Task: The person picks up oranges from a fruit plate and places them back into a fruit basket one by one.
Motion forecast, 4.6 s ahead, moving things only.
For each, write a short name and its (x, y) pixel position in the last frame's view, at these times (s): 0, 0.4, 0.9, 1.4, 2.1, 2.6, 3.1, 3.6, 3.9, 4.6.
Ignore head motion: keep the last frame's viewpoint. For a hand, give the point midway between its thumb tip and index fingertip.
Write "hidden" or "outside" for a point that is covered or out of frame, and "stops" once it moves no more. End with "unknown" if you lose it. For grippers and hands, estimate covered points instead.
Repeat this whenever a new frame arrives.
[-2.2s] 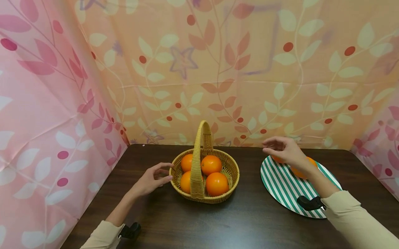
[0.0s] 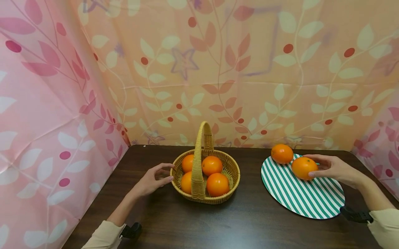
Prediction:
large orange: (305, 169) (306, 169) (312, 166) (309, 158) (289, 152) (270, 154) (253, 154) (240, 156) (234, 159) (229, 165)
right hand: (307, 166) (309, 166) (317, 164) (315, 156) (295, 151) (274, 152) (257, 153) (243, 154) (237, 157) (230, 164)

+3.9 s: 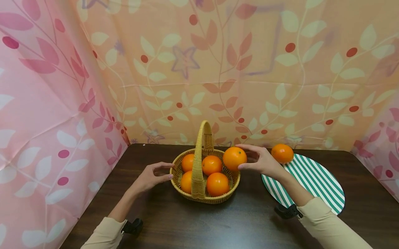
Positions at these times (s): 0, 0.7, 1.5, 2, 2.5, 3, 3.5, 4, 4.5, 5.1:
large orange: (234, 158) (229, 164) stops
orange: (282, 154) (282, 154) (282, 154) (282, 154) (282, 154) (282, 154) (281, 154) (275, 153) (262, 147) (244, 140)
right hand: (237, 157) (231, 164) (253, 162) (273, 160) (295, 153) (292, 150) (281, 150) (275, 150) (263, 144) (246, 137)

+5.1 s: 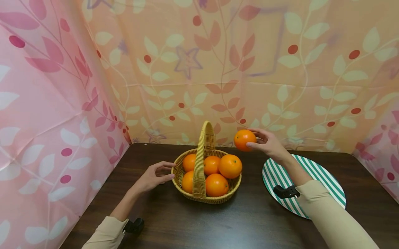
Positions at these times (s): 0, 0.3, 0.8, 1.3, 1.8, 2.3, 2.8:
orange: (245, 140) (237, 138) (226, 141) (221, 144) (219, 146) (202, 151) (202, 151)
right hand: (247, 137) (239, 135) (228, 139) (223, 142) (220, 144) (224, 144) (237, 146)

